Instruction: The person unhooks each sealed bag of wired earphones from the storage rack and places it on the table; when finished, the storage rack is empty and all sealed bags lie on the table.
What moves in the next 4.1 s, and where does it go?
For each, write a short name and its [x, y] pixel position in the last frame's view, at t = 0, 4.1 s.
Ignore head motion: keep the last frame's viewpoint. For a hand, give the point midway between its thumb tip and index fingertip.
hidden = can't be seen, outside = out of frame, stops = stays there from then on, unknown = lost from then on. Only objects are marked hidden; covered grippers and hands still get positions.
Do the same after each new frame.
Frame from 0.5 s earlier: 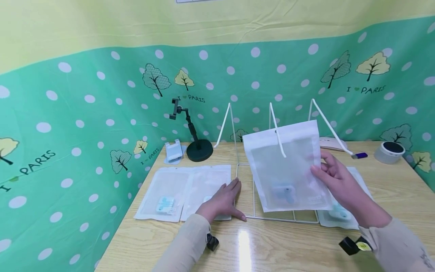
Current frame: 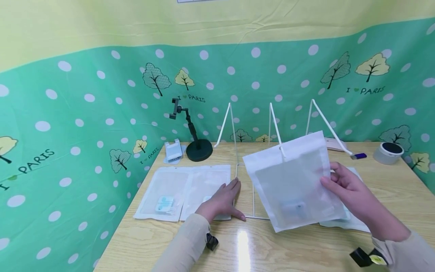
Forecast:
white translucent sealed earphone bag: [295, 184] [401, 202]
right hand: [320, 175] [414, 179]

